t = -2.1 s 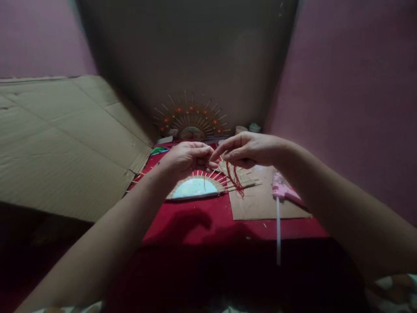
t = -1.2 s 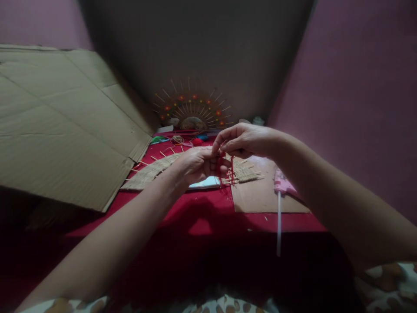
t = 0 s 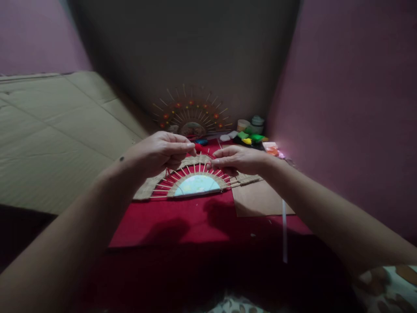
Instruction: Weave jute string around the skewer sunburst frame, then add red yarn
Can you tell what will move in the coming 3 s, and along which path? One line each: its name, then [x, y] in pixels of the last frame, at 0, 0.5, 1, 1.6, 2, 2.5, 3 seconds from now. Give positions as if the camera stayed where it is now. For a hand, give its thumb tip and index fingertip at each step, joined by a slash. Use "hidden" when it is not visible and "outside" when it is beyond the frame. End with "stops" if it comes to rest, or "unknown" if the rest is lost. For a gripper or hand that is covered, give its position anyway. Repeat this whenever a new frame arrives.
bundle of red yarn strands: [205, 156] [203, 154] [197, 153] [205, 155] [229, 152] [237, 152] [239, 161]
left hand: [195, 148]/[191, 154] [186, 145]/[177, 151] [195, 148]/[187, 154] [192, 151]/[187, 157] [218, 156]/[219, 148] [224, 154]/[221, 156] [219, 156]/[216, 158]
right hand: [211, 165]/[216, 170] [224, 163]/[229, 171] [208, 162]/[200, 154] [220, 159]/[225, 164] [237, 147]/[244, 156] [253, 153]/[256, 159] [256, 166]/[255, 169]

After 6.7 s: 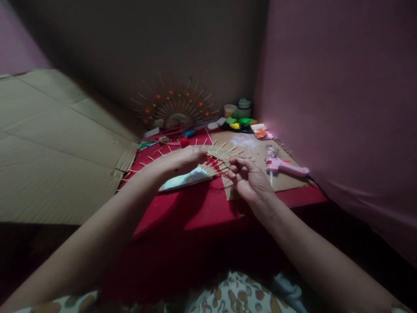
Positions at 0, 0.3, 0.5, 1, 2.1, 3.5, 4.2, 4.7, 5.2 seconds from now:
bundle of red yarn strands: [218, 158] [219, 158] [219, 159] [219, 158] [217, 158] [217, 149] [206, 155] [200, 145] [196, 144]
left hand: [203, 159]/[206, 163] [202, 159]/[204, 163] [203, 159]/[205, 163] [203, 160]/[203, 164] [201, 158]/[200, 163] [199, 154]/[197, 161] [202, 151]/[201, 162] [194, 152]/[195, 154] [184, 148]/[186, 151]
right hand: [236, 161]/[240, 160] [234, 160]/[237, 160] [234, 159]/[238, 160] [236, 159]/[238, 154] [231, 166]/[229, 163] [229, 154]/[228, 149] [204, 156]/[207, 162] [209, 146]/[211, 148] [210, 145]/[214, 146]

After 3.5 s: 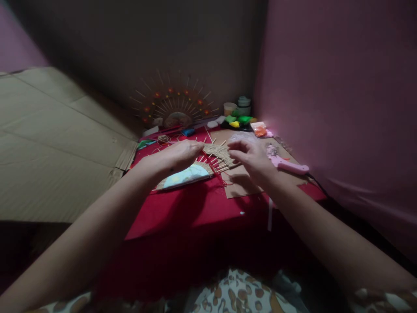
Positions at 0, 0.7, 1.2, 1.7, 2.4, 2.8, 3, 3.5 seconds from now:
bundle of red yarn strands: [216, 147] [205, 153] [199, 143] [196, 142] [201, 145] [198, 164] [199, 166] [199, 171]
left hand: [198, 152]/[197, 159] [202, 149]/[201, 160] [194, 150]/[195, 152] [184, 146]/[186, 149] [187, 153]/[187, 154] [185, 159]/[186, 160] [183, 157]/[184, 159] [176, 155]/[180, 155]
right hand: [228, 152]/[228, 147] [203, 154]/[207, 160] [209, 144]/[210, 146] [210, 143]/[214, 144] [217, 142]/[217, 145] [210, 167]/[213, 172] [209, 172]/[214, 178] [212, 182]/[214, 188]

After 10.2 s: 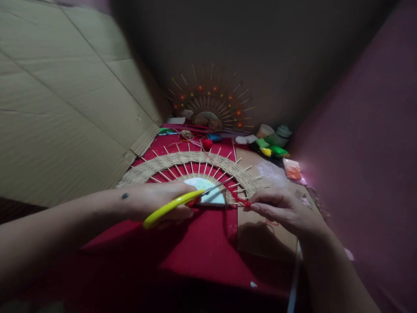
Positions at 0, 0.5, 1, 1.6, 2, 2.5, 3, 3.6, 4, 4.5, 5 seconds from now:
bundle of red yarn strands: [240, 199] [255, 198] [245, 193] [209, 180] [208, 182] [202, 189] stops
scissors with yellow and red handles: [201, 194] [190, 207] [178, 223] [173, 221] stops
red yarn ball: [207, 144] [207, 144] [207, 144] [207, 144] [207, 144] [207, 144] [207, 144] [204, 142] [217, 126] [276, 147] [272, 159]
right hand: [252, 208]/[249, 214] [266, 194]/[264, 200] [252, 192]/[249, 201] [212, 187]/[212, 190] [223, 188]/[219, 192] [228, 184]/[225, 188] [236, 171]/[231, 174] [206, 148]/[202, 142] [219, 130]/[220, 119] [282, 150]/[271, 141] [276, 157]/[269, 156]

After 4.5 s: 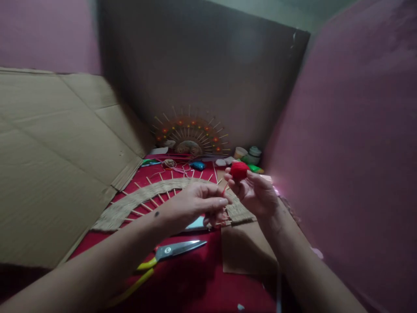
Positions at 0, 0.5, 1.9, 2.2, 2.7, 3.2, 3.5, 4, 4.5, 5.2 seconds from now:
red yarn ball: [238, 170] [244, 179] [242, 185] [243, 185] [243, 185] [242, 185] [242, 185] [245, 189] stops
left hand: [229, 202]/[231, 206] [209, 192]/[208, 197] unknown
right hand: [244, 171]/[236, 165] [246, 176]/[240, 176] [242, 178]/[239, 186] [243, 177]/[239, 186] [243, 179]/[239, 186] [243, 178]/[240, 186] [243, 178]/[240, 186] [243, 179]/[242, 190] stops

